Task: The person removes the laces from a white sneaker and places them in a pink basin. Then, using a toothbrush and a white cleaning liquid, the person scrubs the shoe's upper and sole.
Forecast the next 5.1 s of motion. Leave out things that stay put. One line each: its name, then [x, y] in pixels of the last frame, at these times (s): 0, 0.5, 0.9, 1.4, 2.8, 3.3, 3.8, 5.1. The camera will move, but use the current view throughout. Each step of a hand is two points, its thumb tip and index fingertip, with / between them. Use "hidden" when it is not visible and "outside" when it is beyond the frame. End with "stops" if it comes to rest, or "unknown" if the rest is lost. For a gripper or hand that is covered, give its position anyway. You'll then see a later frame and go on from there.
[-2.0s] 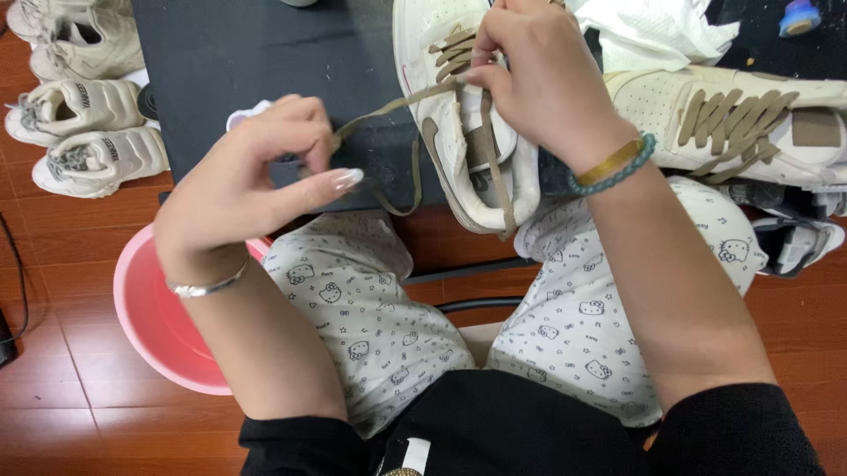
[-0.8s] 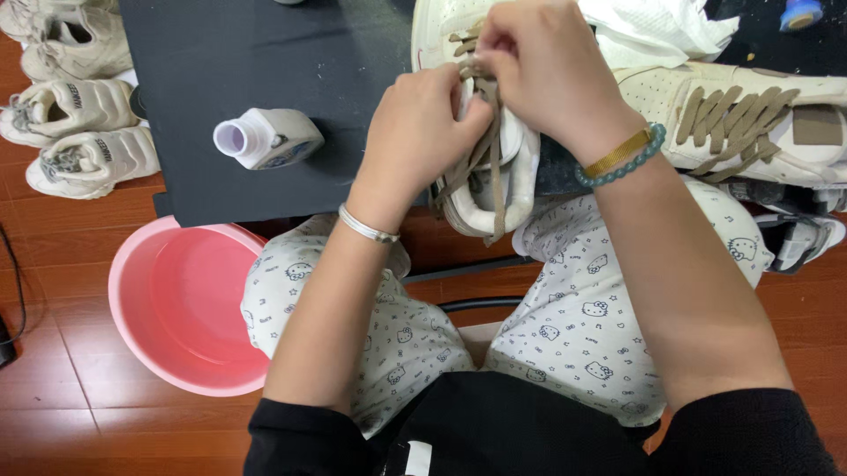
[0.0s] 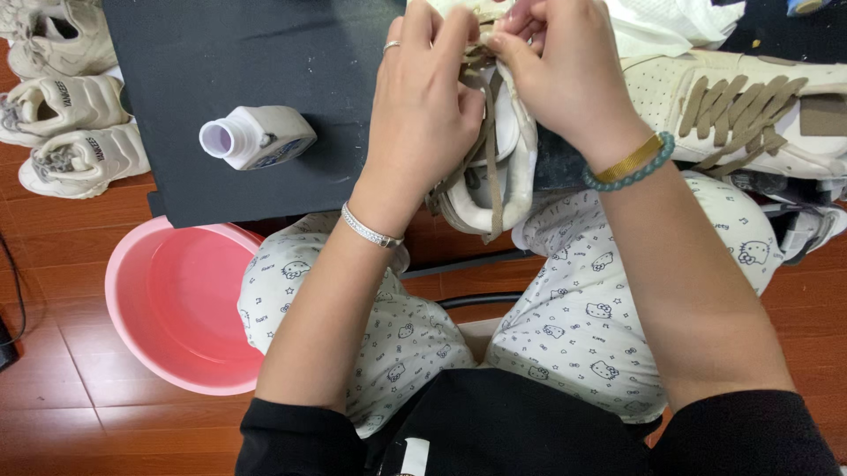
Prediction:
white sneaker with brown swoosh: [482, 103] [481, 102] [476, 100] [480, 106] [468, 101] [465, 100] [462, 96] [457, 97]
flat brown shoelace: [486, 87] [488, 80] [486, 79] [483, 101] [477, 62] [471, 52] [467, 48] [462, 50]
left hand: [457, 86]/[467, 45] [462, 86]/[467, 52] [473, 56]/[469, 41] [469, 73]/[474, 64] [443, 44]/[427, 33] [428, 51]/[419, 32] [422, 42]/[407, 52] [449, 45]/[433, 90]
right hand: [498, 34]/[508, 30] [514, 139]/[532, 59] [509, 136]/[517, 70] [509, 136]/[512, 67] [527, 121]/[527, 58] [533, 130]/[518, 65] [531, 126]/[520, 68] [528, 122]/[517, 65]

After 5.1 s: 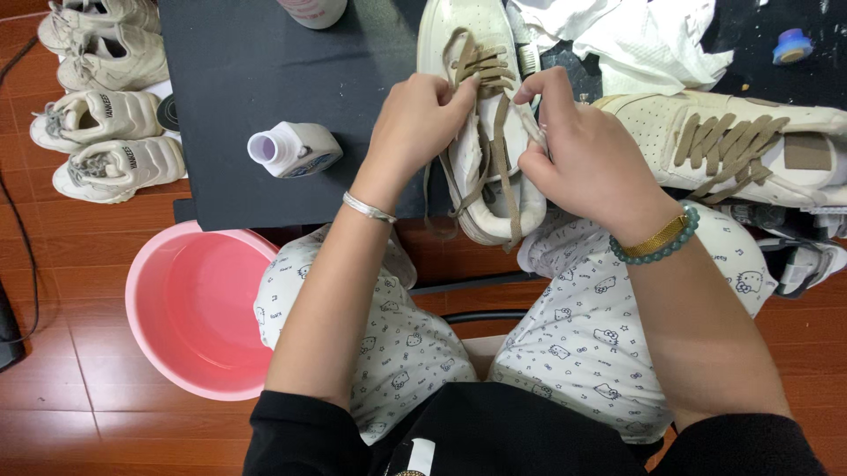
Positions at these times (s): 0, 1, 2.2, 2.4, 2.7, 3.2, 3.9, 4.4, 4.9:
flat brown shoelace: [482, 79] [473, 86] [449, 81] [447, 85] [480, 75] [481, 81] [442, 86] [487, 84] [489, 86]
left hand: [470, 74]/[453, 113] [433, 86]/[424, 116] [238, 21]/[252, 18] [328, 17]/[327, 35] [438, 106]/[451, 94] [444, 91]/[452, 76] [149, 39]/[153, 49] [469, 116]/[462, 90] [486, 104]/[470, 54]
right hand: [539, 144]/[531, 93] [539, 146]/[535, 104] [531, 143]/[534, 107] [529, 141]/[530, 104] [534, 141]/[535, 103] [530, 139]/[531, 103] [537, 142]/[532, 103] [515, 132]/[539, 89] [514, 105]/[515, 76]

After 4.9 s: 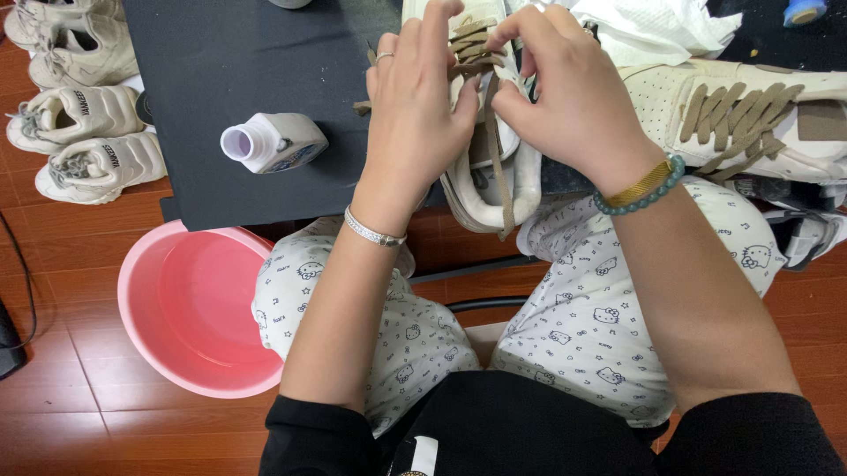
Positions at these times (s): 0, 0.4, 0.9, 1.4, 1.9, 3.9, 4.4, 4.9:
flat brown shoelace: [476, 63] [468, 47] [469, 84] [483, 118] [482, 78] [474, 94] [438, 79] hidden
left hand: [474, 83]/[454, 29] [486, 121]/[496, 77] [442, 79]/[451, 60] [488, 57]/[486, 38] [450, 18]/[430, 13] [465, 33]/[471, 29] [309, 42]/[299, 9] unknown
right hand: [504, 83]/[504, 52] [489, 90]/[500, 52] [500, 92]/[499, 50] [517, 112]/[519, 47] [515, 107]/[522, 49] [523, 105]/[526, 54] stops

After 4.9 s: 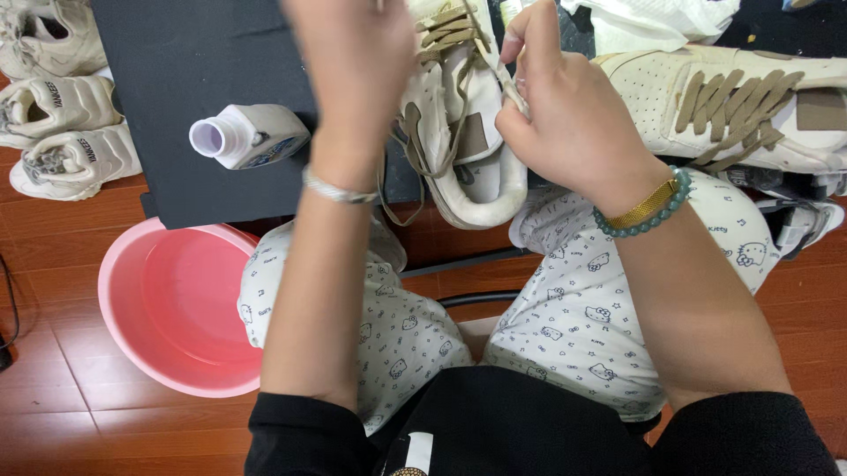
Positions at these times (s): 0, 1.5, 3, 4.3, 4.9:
flat brown shoelace: hidden [445, 64] [457, 60] [461, 95] [458, 90]
right hand: [510, 97]/[518, 44] [463, 37]/[471, 28] [492, 13]/[498, 6] [501, 120]/[523, 72] [499, 119]/[513, 77]

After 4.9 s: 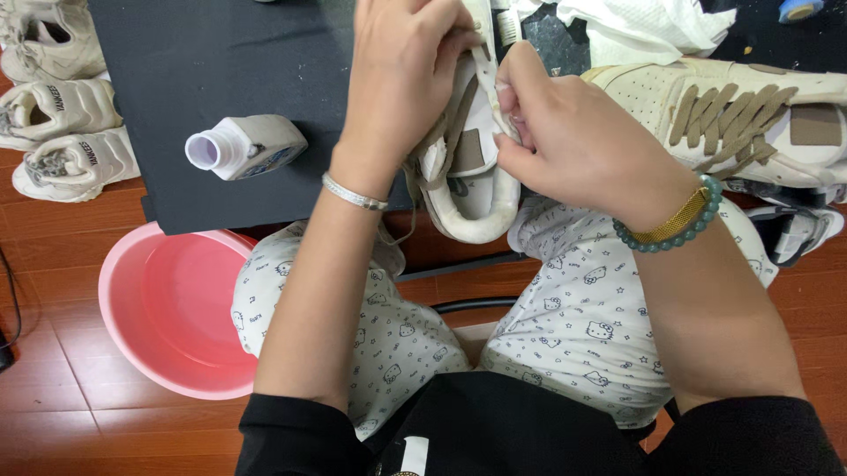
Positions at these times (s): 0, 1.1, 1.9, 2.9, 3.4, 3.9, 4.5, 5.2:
white sneaker with brown swoosh: [463, 114] [450, 109] [439, 107] [442, 100] [424, 110] [434, 116] [444, 110] [455, 115]
flat brown shoelace: [457, 106] [431, 69] [424, 60] [424, 54] [393, 79] [420, 110] [403, 66] [419, 73]
left hand: [458, 35]/[457, 31] outside/[367, 27] outside outside outside [408, 40]/[423, 27] outside [403, 46]/[409, 6]
right hand: [498, 137]/[512, 95] [507, 125]/[520, 89] [499, 125]/[512, 88] [500, 124]/[508, 92] [488, 121]/[493, 89] [489, 132]/[499, 109] [507, 128]/[519, 109] [512, 127]/[521, 90]

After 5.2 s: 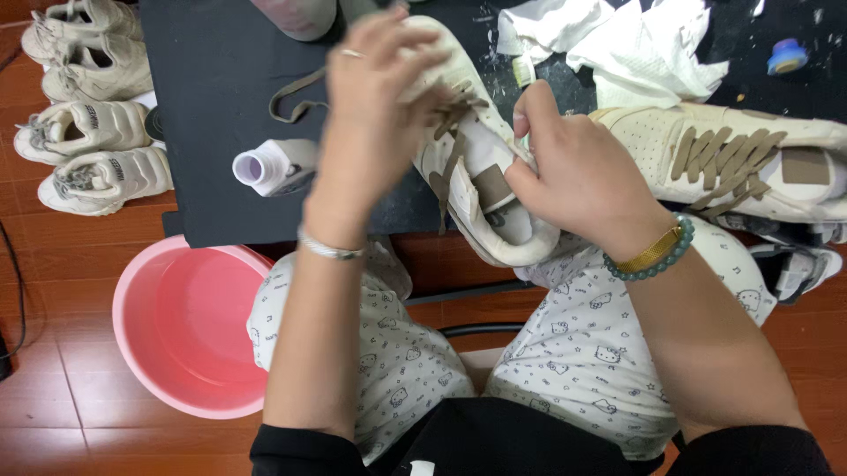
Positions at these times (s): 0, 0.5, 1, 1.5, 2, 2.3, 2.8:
white sneaker with brown swoosh: [471, 145] [476, 146] [470, 144] [475, 139] [473, 135] [478, 136] [492, 110]
flat brown shoelace: [443, 108] [340, 108] [426, 119] [363, 119] [393, 136] [378, 128] [396, 103]
left hand: [430, 85]/[439, 54] [470, 98]/[468, 89] [349, 48]/[346, 32] [451, 131]/[427, 109] [473, 221]/[471, 226] [485, 146]/[454, 130] [509, 197]/[497, 194]
right hand: [523, 158]/[532, 126] [518, 159]/[526, 129] [530, 144]/[536, 124] [503, 134]/[509, 98] [476, 112]/[488, 106] [475, 100]/[478, 93] [516, 57]/[519, 61]

